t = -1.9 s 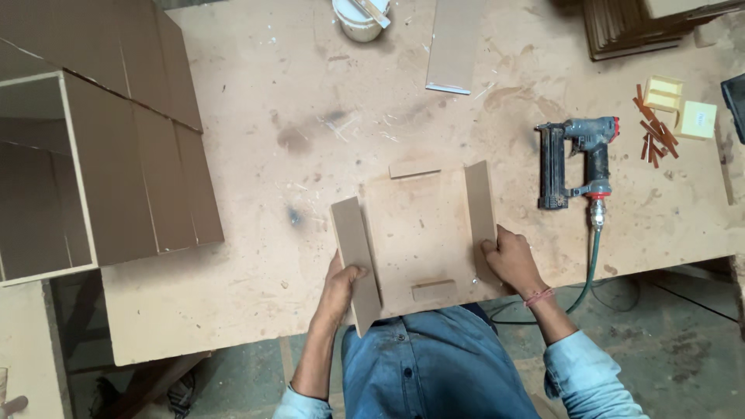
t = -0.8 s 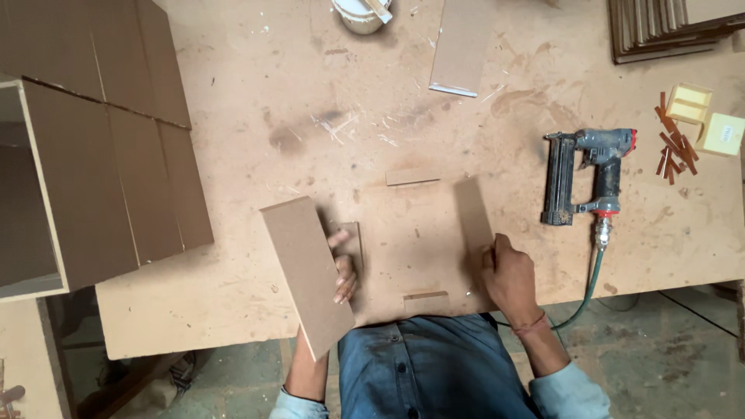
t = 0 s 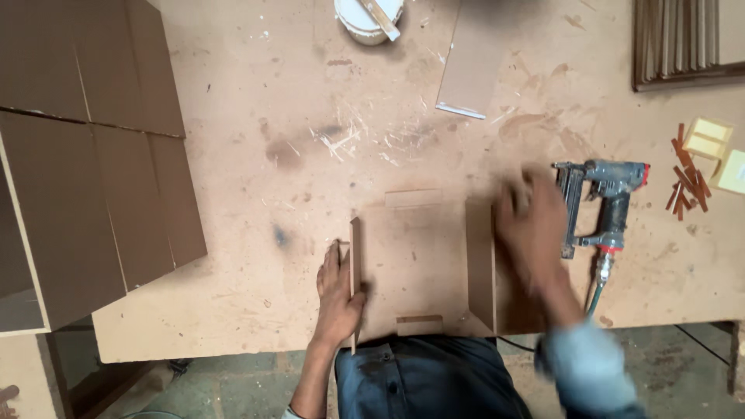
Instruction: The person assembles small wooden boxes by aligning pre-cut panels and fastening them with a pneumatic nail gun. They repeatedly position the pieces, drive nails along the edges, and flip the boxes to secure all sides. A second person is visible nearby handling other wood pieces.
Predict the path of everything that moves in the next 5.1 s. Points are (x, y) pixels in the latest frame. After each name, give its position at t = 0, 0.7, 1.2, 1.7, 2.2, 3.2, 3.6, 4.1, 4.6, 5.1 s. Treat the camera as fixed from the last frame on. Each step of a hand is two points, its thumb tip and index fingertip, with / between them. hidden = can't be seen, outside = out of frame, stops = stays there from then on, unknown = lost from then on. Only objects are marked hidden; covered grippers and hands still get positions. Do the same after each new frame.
brown wooden panel: (355, 283) (353, 276) (362, 274) (358, 275) (355, 277) (358, 283) (360, 275) (358, 274) (346, 268) (346, 268)
brown wooden panel: (481, 265) (481, 265) (481, 265) (479, 266) (478, 267) (480, 264) (480, 272) (479, 272) (503, 217) (503, 217)
brown wooden panel with glued ends: (473, 56) (509, 67) (423, 211) (415, 211) (421, 209) (428, 211) (427, 210) (424, 210) (450, 165) (450, 165)
brown wooden panel with glued ends: hidden (487, 70) (487, 70) (487, 70) (487, 70) (487, 70) (487, 70) (487, 70) (479, 46) (652, 281)
left hand: (358, 296)/(350, 249) (366, 260)/(335, 225) (366, 252)/(351, 204) (360, 256)/(356, 204) (358, 255)/(354, 205) (361, 259)/(357, 210) (359, 253)/(358, 202) (369, 240)/(357, 205) (305, 249)/(282, 228) (357, 246)/(362, 223)
right hand: (497, 191)/(520, 174) (502, 85)/(532, 61) (448, 216)/(437, 198) (444, 218)/(433, 207) (445, 262)/(480, 257) (484, 242)/(495, 193) (483, 246)/(488, 203) (479, 244)/(489, 203) (444, 69)/(500, 38) (632, 294)/(638, 269)

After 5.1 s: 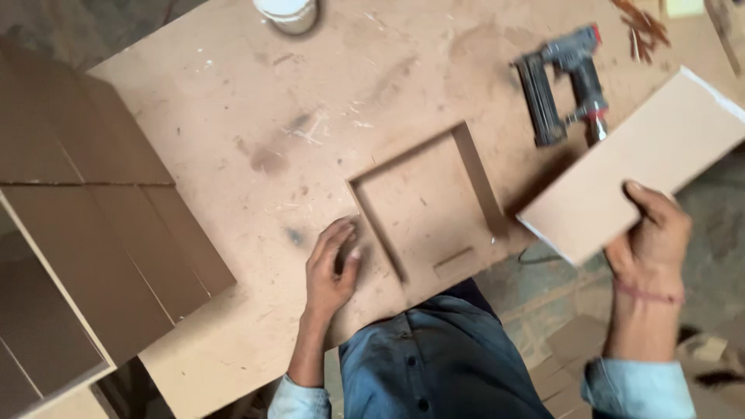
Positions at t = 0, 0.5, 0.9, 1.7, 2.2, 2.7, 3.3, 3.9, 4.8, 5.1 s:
brown wooden panel: (378, 236) (378, 213) (370, 212) (376, 214) (383, 213) (384, 213) (387, 212) (391, 219) (375, 244) (375, 244)
brown wooden panel with glued ends: (634, 165) (478, 277) (460, 255) (459, 250) (468, 254) (473, 255) (467, 253) (469, 237) (531, 162) (546, 178)
left hand: (353, 251)/(348, 228) (406, 306)/(416, 247) (399, 304)/(400, 258) (402, 290)/(402, 262) (410, 286)/(405, 259) (407, 287)/(405, 257) (413, 293)/(409, 258) (408, 289)/(404, 265) (358, 234)/(327, 217) (354, 230)/(323, 220)
right hand: (630, 186)/(627, 159) (484, 270)/(477, 270) (468, 253)/(468, 258) (463, 248)/(468, 257) (466, 244)/(472, 249) (470, 247)/(476, 253) (466, 249)/(474, 255) (460, 231)/(478, 225) (520, 170)/(532, 135) (526, 195)/(548, 141)

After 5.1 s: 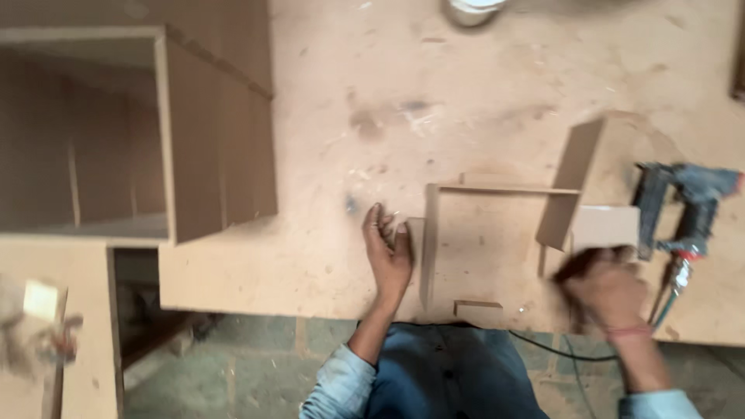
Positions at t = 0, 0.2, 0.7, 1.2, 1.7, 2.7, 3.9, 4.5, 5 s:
brown wooden panel: (430, 247) (430, 247) (420, 254) (424, 259) (424, 264) (419, 266) (481, 245) (448, 229) (442, 231)
brown wooden panel: (572, 183) (572, 183) (549, 277) (545, 268) (548, 268) (557, 271) (610, 255) stops
brown wooden panel with glued ends: (508, 190) (508, 190) (487, 201) (484, 205) (482, 206) (481, 204) (511, 184) stops
brown wooden panel with glued ends: (603, 265) (604, 274) (604, 274) (604, 274) (604, 274) (604, 274) (660, 394) (535, 323) (526, 316)
left hand: (402, 227)/(378, 204) (424, 230)/(398, 197) (419, 227)/(405, 193) (414, 233)/(413, 190) (413, 235)/(408, 192) (412, 232)/(416, 193) (447, 261)/(459, 238) (438, 335)/(468, 297) (438, 330)/(460, 303)
right hand: (564, 273)/(608, 235) (597, 178)/(626, 154) (551, 251)/(562, 200) (535, 244)/(543, 198) (535, 241)/(543, 196) (543, 238)/(543, 196) (619, 379)/(620, 375) (519, 318)/(511, 314) (514, 312)/(504, 311)

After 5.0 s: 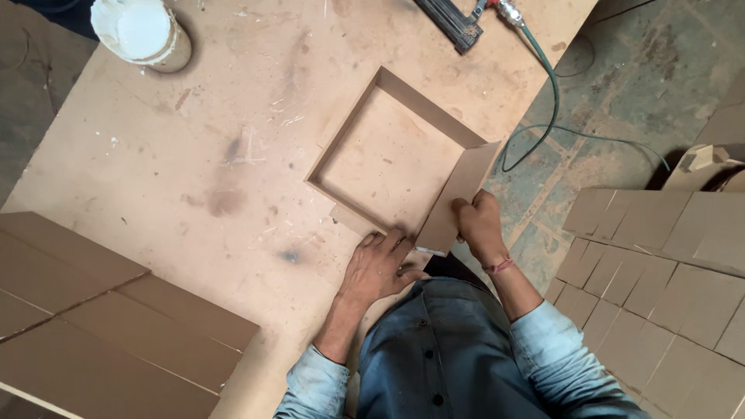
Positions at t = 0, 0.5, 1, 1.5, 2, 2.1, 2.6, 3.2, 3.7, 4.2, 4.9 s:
brown wooden panel: (353, 211) (362, 205) (375, 210) (396, 218) stops
brown wooden panel: (430, 111) (430, 111) (430, 111) (481, 112) (465, 110) (465, 111) (489, 114) stops
brown wooden panel with glued ends: (456, 199) (457, 193) (477, 194) (490, 216) (495, 209) (498, 211) (507, 207) stops
gray and red pneumatic nail gun: (460, 16) (460, 16) (460, 16) (460, 16) (460, 16) (460, 16) (460, 16) (575, 26) (570, 120) (568, 120) (582, 115)
left hand: (421, 277)/(412, 243) (426, 259)/(416, 245) (453, 248)/(434, 226) (533, 163)/(492, 132) (521, 157)/(500, 127) (520, 158)/(500, 129) (527, 156)/(510, 127) (528, 151)/(513, 121) (517, 155)/(503, 121) (516, 153)/(503, 121) (525, 147)/(503, 120)
right hand: (456, 201)/(450, 207) (448, 196)/(458, 201) (490, 179)/(485, 182) (526, 159)/(517, 153) (515, 149)/(507, 147) (516, 149)/(506, 147) (548, 31)/(541, 12) (582, 24)/(575, 21) (579, 127)/(561, 128) (580, 129)/(559, 130) (593, 125)/(573, 125)

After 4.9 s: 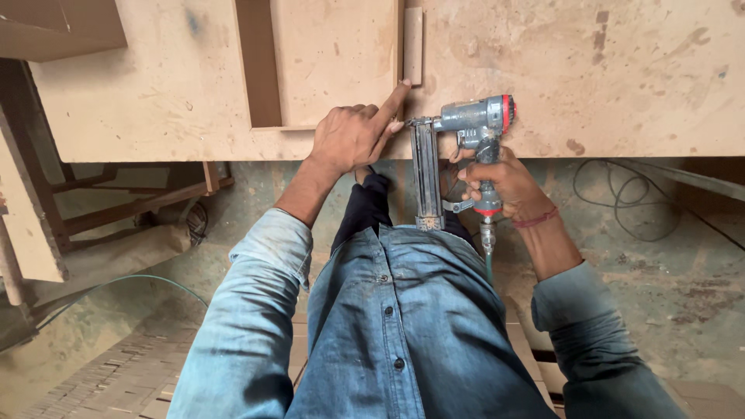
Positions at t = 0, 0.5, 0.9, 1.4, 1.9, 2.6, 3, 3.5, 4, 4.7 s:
gray and red pneumatic nail gun: (462, 151) (466, 162) (474, 162) (445, 198) (448, 189) (450, 190) (448, 187) (451, 196) (482, 170) (436, 63)
left hand: (399, 124)/(404, 78) (395, 116)/(399, 73) (392, 117)/(395, 77) (402, 195)/(395, 194) (398, 188)/(388, 174) (394, 188)/(383, 171) (391, 186)/(381, 168) (388, 190)/(360, 157) (388, 159)/(385, 135) outside
right hand: (466, 174)/(458, 158) (466, 191)/(459, 172) (472, 188)/(466, 173) (411, 244)/(426, 195) (411, 236)/(424, 189) (407, 238)/(424, 190) (404, 237)/(422, 185) (418, 242)/(433, 184) (465, 189)/(492, 135) (424, 5)/(421, 7)

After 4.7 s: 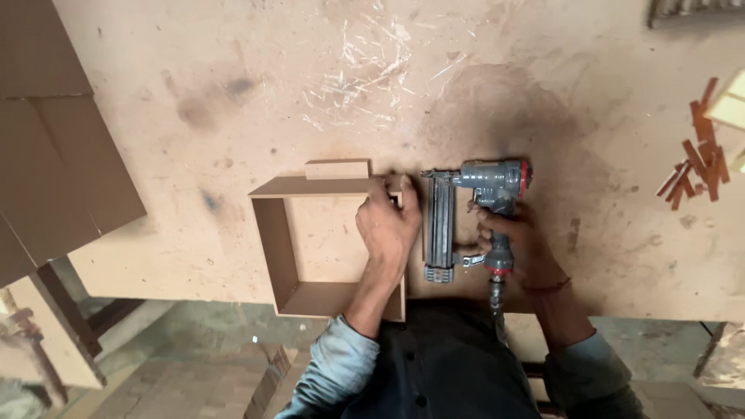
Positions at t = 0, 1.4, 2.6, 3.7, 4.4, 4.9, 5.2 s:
gray and red pneumatic nail gun: (475, 211) (466, 218) (485, 144) (451, 91) (471, 102) (491, 119) (518, 198)
left hand: (405, 177)/(388, 177) (403, 201)/(370, 174) (424, 200)/(355, 181) (430, 198)/(363, 180) (433, 197)/(365, 178) (410, 194)/(350, 170) (412, 217)/(406, 207)
right hand: (481, 217)/(475, 210) (469, 238)/(468, 230) (497, 156)/(489, 143) (460, 94)/(454, 91) (491, 99)/(486, 97) (516, 127)/(495, 107) (542, 228)/(511, 182)

